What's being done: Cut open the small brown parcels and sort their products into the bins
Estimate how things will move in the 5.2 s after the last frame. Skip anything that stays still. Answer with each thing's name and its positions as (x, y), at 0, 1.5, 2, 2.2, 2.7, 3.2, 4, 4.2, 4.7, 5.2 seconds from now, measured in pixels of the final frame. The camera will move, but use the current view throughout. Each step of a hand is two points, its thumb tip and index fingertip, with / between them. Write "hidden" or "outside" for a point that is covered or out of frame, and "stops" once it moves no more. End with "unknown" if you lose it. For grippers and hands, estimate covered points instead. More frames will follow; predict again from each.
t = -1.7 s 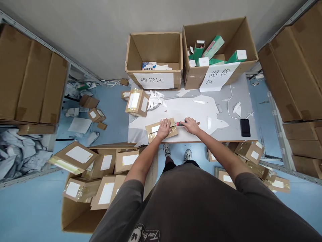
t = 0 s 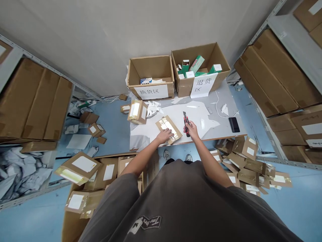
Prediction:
red and black utility knife: (186, 124) (185, 132) (184, 134) (184, 136) (193, 132) (185, 136) (185, 134) stops
left hand: (167, 141)/(173, 136) (175, 139)/(176, 131) (175, 140)/(175, 131) (174, 140)/(175, 131) (170, 131)/(172, 126) (173, 130)/(174, 124) (172, 131)/(175, 125) (172, 131)/(177, 124) stops
right hand: (185, 122)/(186, 123) (185, 131)/(184, 133) (183, 134)/(184, 136) (182, 136)/(183, 138) (192, 129)/(192, 132) (185, 137)/(185, 136) (185, 135)/(186, 135) (185, 135)/(185, 135) (184, 134)/(185, 133) (185, 134)/(185, 132)

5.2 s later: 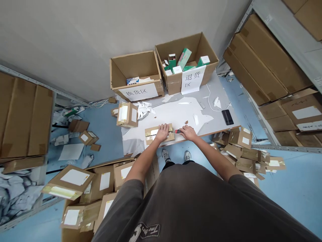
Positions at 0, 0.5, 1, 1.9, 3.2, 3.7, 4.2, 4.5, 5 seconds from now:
small brown cardboard parcel: (159, 134) (159, 134) (159, 135) (162, 136) (164, 126) stops
red and black utility knife: (179, 131) (179, 126) (196, 126) (206, 125) stops
left hand: (168, 133)/(169, 124) (169, 134)/(169, 125) (167, 132)/(167, 127) (157, 138)/(156, 130) (165, 134)/(165, 133) (167, 131)/(166, 136) (171, 135)/(170, 137) (172, 142)/(170, 138) (172, 139)/(171, 139)
right hand: (179, 133)/(179, 131) (180, 128)/(180, 126) (194, 126)/(195, 126) (182, 130)/(182, 123) (180, 132)/(176, 124) (174, 130)/(175, 128) (175, 130)/(176, 127) (172, 127)/(173, 120) (162, 121)/(158, 114)

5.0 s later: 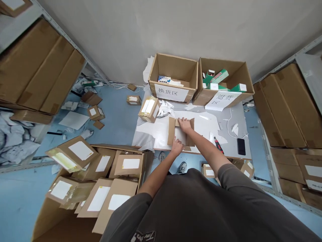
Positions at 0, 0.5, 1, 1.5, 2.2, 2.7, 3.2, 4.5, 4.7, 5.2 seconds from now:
small brown cardboard parcel: (181, 133) (180, 132) (166, 134) (156, 131) (156, 133) (157, 133) (158, 134) (160, 130) (160, 131) (165, 132)
white foam wrapping sheet: (180, 134) (180, 134) (180, 134) (156, 130) (158, 131) (158, 131) (158, 131) (161, 128) (160, 130) (164, 130)
left hand: (184, 148)/(183, 147) (181, 146)/(180, 147) (166, 148)/(165, 149) (158, 149)/(157, 150) (156, 151)/(155, 148) (154, 151)/(153, 150) (154, 152)/(152, 151) (154, 147)/(156, 146) (157, 147)/(159, 146) (161, 145)/(162, 147)
right hand: (181, 127)/(179, 119) (184, 117)/(181, 115) (168, 118)/(168, 115) (153, 136)/(154, 131) (150, 137)/(156, 131) (152, 145)/(152, 136) (152, 147)/(150, 138) (162, 140)/(160, 137) (163, 140)/(161, 138) (166, 139)/(164, 137)

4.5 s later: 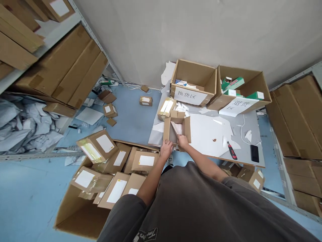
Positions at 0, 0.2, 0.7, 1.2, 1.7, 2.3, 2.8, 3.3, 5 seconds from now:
white and pink product box: hidden hidden hidden hidden (186, 126) (210, 119) (219, 127) (205, 133) (213, 133)
white foam wrapping sheet: (177, 128) (176, 131) (181, 131) (181, 130) (185, 126) (207, 120) (215, 129) (203, 135) (212, 134)
left hand: (172, 146)/(173, 144) (174, 146)/(176, 145) (177, 144)/(178, 146) (178, 144)/(177, 144) (186, 130)/(185, 131) (202, 123)/(202, 118) unknown
right hand: (179, 140)/(177, 137) (180, 140)/(177, 138) (184, 138)/(181, 136) (189, 136)/(185, 133) (186, 142)/(182, 137) (211, 128)/(223, 118) (219, 135)/(225, 129) (206, 141)/(209, 135) unknown

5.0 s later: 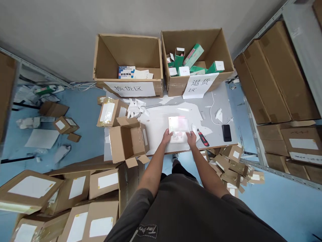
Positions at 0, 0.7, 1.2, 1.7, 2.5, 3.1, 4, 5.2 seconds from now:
white and pink product box: (179, 128) (176, 132) (176, 132) (176, 130) (177, 130) (177, 129) (167, 118) (163, 110)
white foam wrapping sheet: (179, 129) (175, 132) (161, 135) (166, 134) stops
left hand: (173, 132)/(173, 130) (168, 137)/(166, 133) (153, 141)/(152, 135) (172, 140)/(172, 137) unknown

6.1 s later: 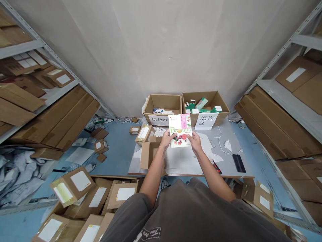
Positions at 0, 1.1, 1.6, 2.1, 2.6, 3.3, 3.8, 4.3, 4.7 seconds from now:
small brown cardboard parcel: (151, 155) (151, 155) (151, 155) (151, 155) (151, 155) (151, 155) (151, 155) (155, 157) (159, 154)
white and pink product box: (180, 130) (168, 105) (168, 112) stops
white foam wrapping sheet: (180, 158) (180, 158) (180, 158) (184, 150) (187, 160) (180, 149) (155, 147) (156, 151) (157, 154)
left hand: (178, 134)/(176, 128) (166, 114)/(163, 103) (163, 112)/(160, 104) (177, 143)/(177, 137) (178, 164)/(176, 158) (174, 157)/(177, 152) (155, 159)/(156, 155) (150, 169)/(151, 161) (151, 172)/(153, 169)
right hand: (187, 134)/(187, 132) (165, 115)/(167, 101) (168, 114)/(170, 103) (186, 142)/(187, 134) (196, 161)/(198, 156) (184, 150)/(181, 149) (157, 160)/(154, 154) unknown

